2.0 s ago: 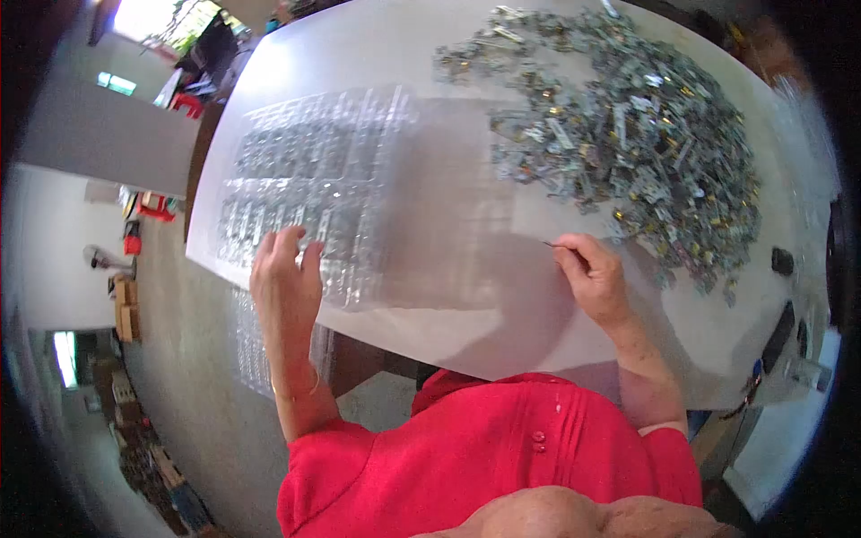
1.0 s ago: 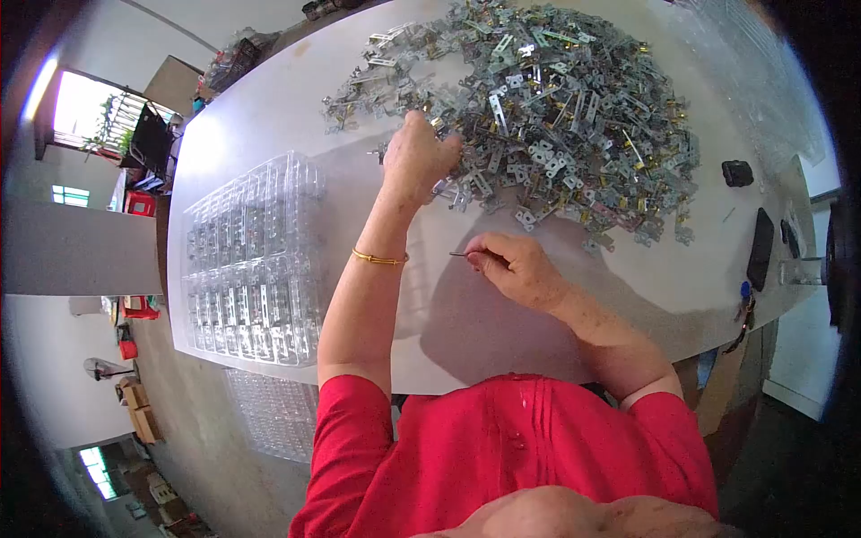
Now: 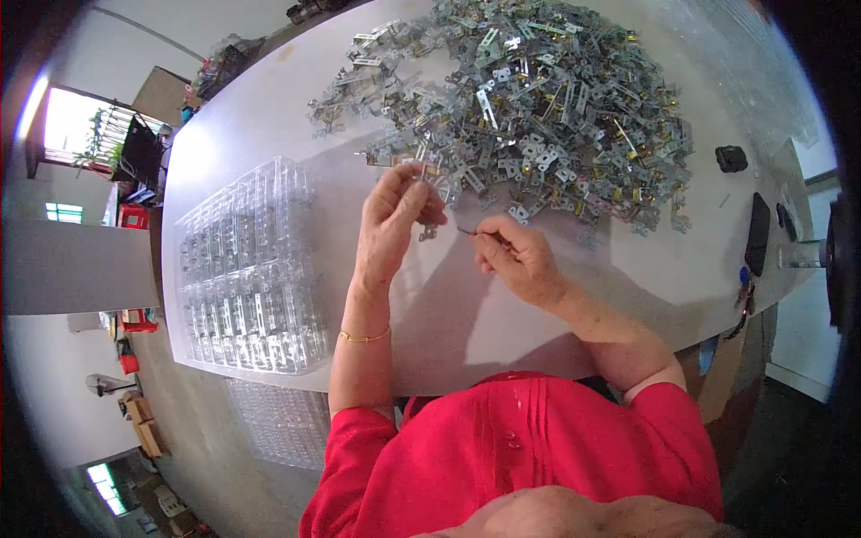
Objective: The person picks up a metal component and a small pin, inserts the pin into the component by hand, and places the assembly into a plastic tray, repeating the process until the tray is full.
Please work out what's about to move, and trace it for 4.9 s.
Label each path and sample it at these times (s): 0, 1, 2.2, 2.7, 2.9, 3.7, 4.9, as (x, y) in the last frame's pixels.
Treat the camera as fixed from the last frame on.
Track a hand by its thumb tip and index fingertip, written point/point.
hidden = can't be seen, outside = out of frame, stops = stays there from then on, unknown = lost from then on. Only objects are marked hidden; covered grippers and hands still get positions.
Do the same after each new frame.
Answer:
thin dark metal pin: (467, 231) (473, 222) (478, 218) (476, 219) (479, 223) (484, 222) (486, 212)
silver metal bracket with brass fitting: (426, 192) (444, 219) (456, 219) (456, 220) (455, 224) (482, 247) (444, 228)
left hand: (418, 183)/(426, 171) (443, 223)/(442, 210) (444, 221)/(451, 224) (443, 223)/(447, 221) (443, 226)/(447, 220) (466, 252)/(474, 245) (433, 218)/(454, 208)
right hand: (479, 243)/(476, 240) (483, 234)/(482, 230) (487, 232)/(489, 227) (487, 231)/(491, 227) (487, 231)/(489, 226) (490, 229)/(487, 233) (493, 220)/(488, 218)

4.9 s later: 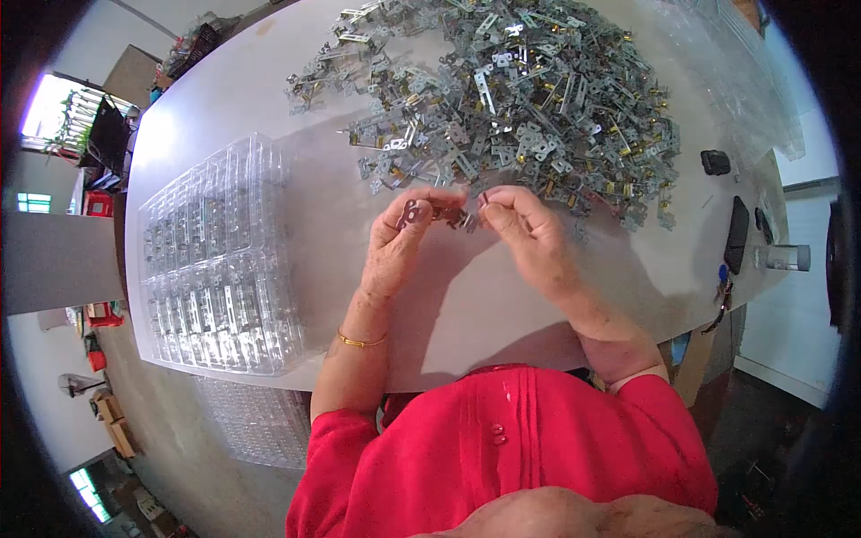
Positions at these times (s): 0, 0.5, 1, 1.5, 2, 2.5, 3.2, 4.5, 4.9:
thin dark metal pin: (484, 199) (467, 222) (463, 226) (465, 228) (484, 202) (468, 215) (468, 226) (491, 193) (477, 213)
silver metal bracket with brass fitting: (439, 215) (450, 219) (447, 220) (457, 226) (445, 217) (447, 220) (468, 236) (483, 226) (463, 203)
left hand: (428, 204)/(450, 194) (444, 221)/(458, 221) (443, 227)/(445, 214) (454, 234)/(452, 220) (441, 223)/(454, 228) (443, 226)/(451, 231) (464, 249)/(456, 245) (468, 248)/(487, 233) (458, 229)/(458, 198)
right hand: (492, 208)/(486, 206) (474, 236)/(475, 231) (475, 236)/(481, 229) (474, 238)/(475, 224) (491, 219)/(490, 211) (482, 227)/(484, 221) (478, 234)/(475, 224) (504, 205)/(503, 196) (493, 223)/(494, 216)

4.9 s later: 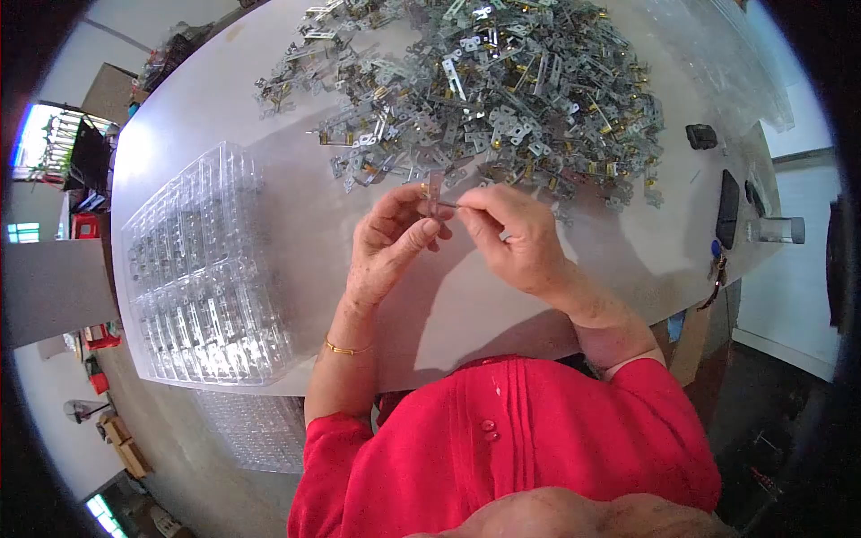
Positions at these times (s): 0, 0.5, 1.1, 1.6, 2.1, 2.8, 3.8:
thin dark metal pin: (451, 204) (448, 213) (454, 201) (459, 193) (465, 185) (432, 214) (438, 212)
silver metal bracket with brass fitting: (433, 196) (433, 207) (418, 203) (446, 223) (357, 221) hidden (144, 271)
left hand: (433, 223)/(431, 190) (445, 230)/(433, 192) (439, 227)/(428, 193) (455, 241)/(449, 219) (373, 247)/(358, 237) (185, 225)/(181, 231) (297, 252)/(285, 247)
right hand: (468, 214)/(469, 206) (465, 220)/(465, 213) (473, 205)/(470, 202) (478, 191)/(471, 186) (483, 185)/(473, 179) (444, 218)/(442, 218) (450, 218)/(441, 224)

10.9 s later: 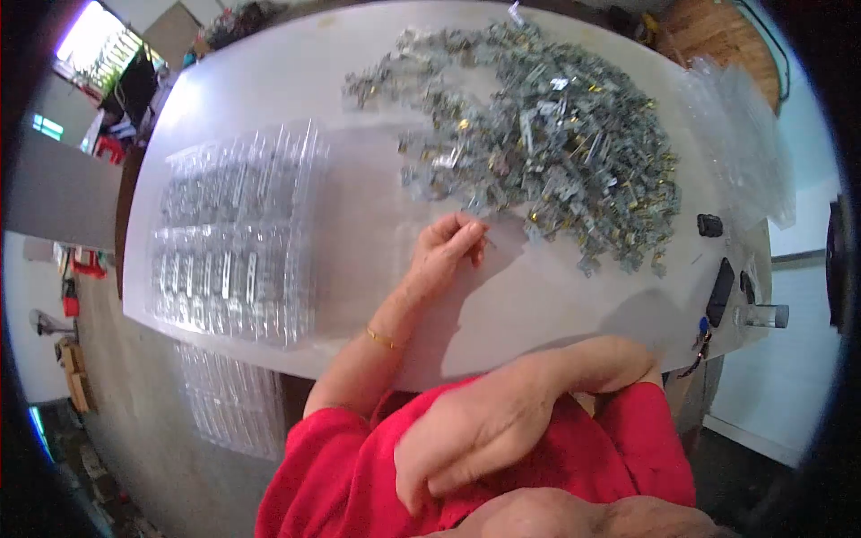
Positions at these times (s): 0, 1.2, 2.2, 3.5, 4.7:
thin dark metal pin: hidden (488, 239) (503, 244) (500, 245) (520, 230)
silver metal bracket with brass fitting: hidden hidden hidden (390, 195) (491, 245)
left hand: (477, 223)/(482, 233) (481, 232)/(484, 238) (493, 172)/(491, 150) (391, 201)/(387, 179) (462, 251)/(461, 223)
right hand: (444, 500)/(422, 510) (493, 251)/(493, 242) (508, 257)/(507, 253) (507, 255)/(504, 251) (527, 239)/(525, 235)

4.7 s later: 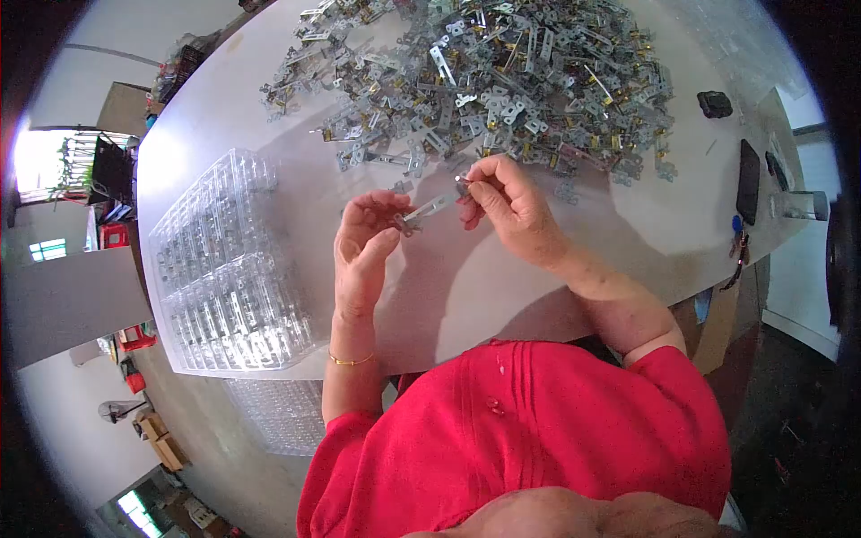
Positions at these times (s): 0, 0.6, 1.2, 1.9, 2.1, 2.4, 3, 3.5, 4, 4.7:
thin dark metal pin: (461, 179) (463, 183) (451, 192) (443, 210) (443, 211) (445, 215) (456, 202) (442, 209) stops
silver metal bracket with brass fitting: (430, 208) (377, 210) (395, 215) (420, 222) (420, 223) (429, 217) (445, 223) (414, 232) (432, 221) (456, 243)
left hand: (398, 227)/(391, 197) (396, 220)/(391, 206) (382, 189)/(398, 185) (415, 201)/(426, 199) (415, 206)/(423, 204) (432, 217)/(428, 199) (446, 228)/(446, 204) (405, 205)/(417, 204) (424, 221)/(423, 202) (451, 247)/(444, 194)
right hand: (472, 186)/(470, 182) (470, 191)/(473, 188) (465, 204)/(463, 200) (456, 219)/(459, 215) (457, 222)/(459, 216) (455, 223)/(452, 204) (462, 207)/(461, 199) (453, 217)/(454, 214) (458, 216)/(454, 209) (458, 218)/(461, 220)

